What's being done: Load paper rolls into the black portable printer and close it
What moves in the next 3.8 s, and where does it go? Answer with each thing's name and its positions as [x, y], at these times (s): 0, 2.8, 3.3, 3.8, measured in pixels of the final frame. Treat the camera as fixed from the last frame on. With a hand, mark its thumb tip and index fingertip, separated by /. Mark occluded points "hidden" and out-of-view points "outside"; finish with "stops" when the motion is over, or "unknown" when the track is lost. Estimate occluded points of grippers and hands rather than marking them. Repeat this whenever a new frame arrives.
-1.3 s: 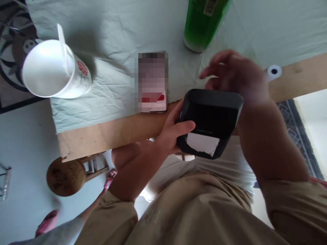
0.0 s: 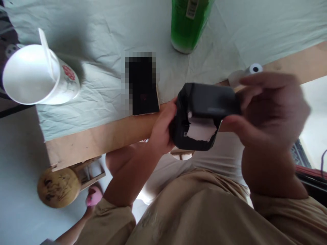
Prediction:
thick white paper roll with small core: [246, 73] hidden [197, 111] [199, 124]
thin white paper roll with wide core: [201, 129] [218, 85] hidden hidden
left hand: [180, 102]/[187, 100] [184, 104]/[183, 99] [187, 113]/[182, 96] [193, 128]/[181, 91]

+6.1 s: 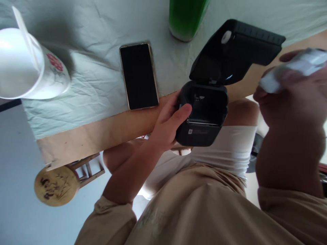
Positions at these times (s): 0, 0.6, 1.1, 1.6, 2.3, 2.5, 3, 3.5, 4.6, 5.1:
black portable printer: [202, 112] [201, 109] [196, 107] [197, 108] [199, 107] [201, 107] [201, 109] [200, 103] [201, 80] [208, 69]
thick white paper roll with small core: [294, 71] [269, 64] [256, 60] stops
thin white paper roll with wide core: hidden hidden hidden [223, 101] [201, 108] [204, 125] [204, 129] [206, 117] [218, 82] [234, 56]
left hand: [194, 98]/[195, 92] [184, 95]/[186, 94] [176, 91]/[183, 94] [189, 94]/[186, 93] [199, 120]/[179, 82] [201, 117]/[180, 81] [200, 104]/[193, 95] [199, 92]/[194, 89] [172, 69]/[183, 75] unknown
right hand: [287, 75]/[270, 59] [241, 83]/[252, 53] unknown

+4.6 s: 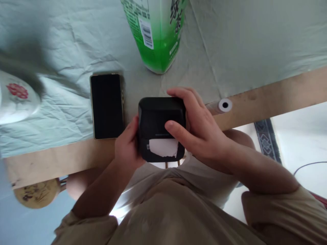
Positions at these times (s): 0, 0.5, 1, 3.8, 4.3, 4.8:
thick white paper roll with small core: [220, 107] [220, 107] hidden hidden [159, 130] [163, 138]
thin white paper roll with wide core: [163, 147] [161, 144] [178, 145] hidden [215, 105] [215, 105]
right hand: [162, 129]/[163, 94] [164, 149]/[161, 108] [175, 123]/[176, 95] unknown

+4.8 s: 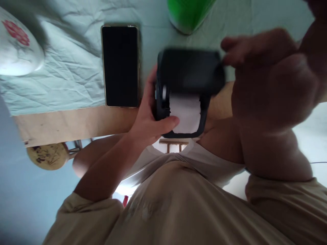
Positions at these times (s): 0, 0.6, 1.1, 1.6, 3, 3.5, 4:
black portable printer: [184, 94] [186, 101] [188, 100] [192, 100] [190, 99] [190, 100] [187, 101]
thick white paper roll with small core: [184, 108] [184, 128] [183, 123] [195, 100] [239, 72] [239, 72] hidden
thin white paper roll with wide core: [298, 45] [298, 45] [298, 45] [298, 45] [298, 45] [326, 36] [235, 94]
left hand: [183, 120]/[163, 64] [176, 100]/[174, 79] [161, 83]/[169, 92] [182, 93]/[187, 76] [178, 89]/[180, 83] [175, 89]/[183, 79] [170, 90]/[177, 83]
right hand: [266, 75]/outside [188, 116]/[194, 64] [197, 123]/[200, 67] unknown

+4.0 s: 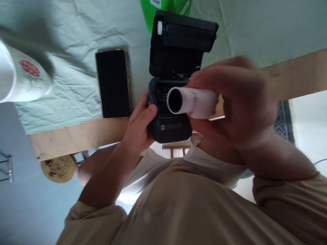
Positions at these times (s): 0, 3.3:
thin white paper roll with wide core: [192, 102] [168, 112]
left hand: [152, 100]/[160, 93] [148, 106]/[155, 81]
right hand: [186, 113]/[181, 91] [174, 104]/[170, 91]

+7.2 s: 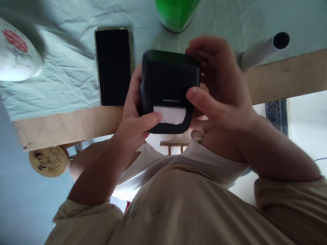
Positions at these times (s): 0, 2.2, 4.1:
thick white paper roll with small core: [170, 114] [189, 91] hidden
thin white paper roll with wide core: [266, 50] [266, 50] [194, 76]
left hand: [163, 113]/[149, 63] [159, 86]/[166, 87] [156, 85]/[159, 87]
right hand: [184, 95]/[184, 52] [190, 108]/[189, 78] [192, 76]/[172, 68]

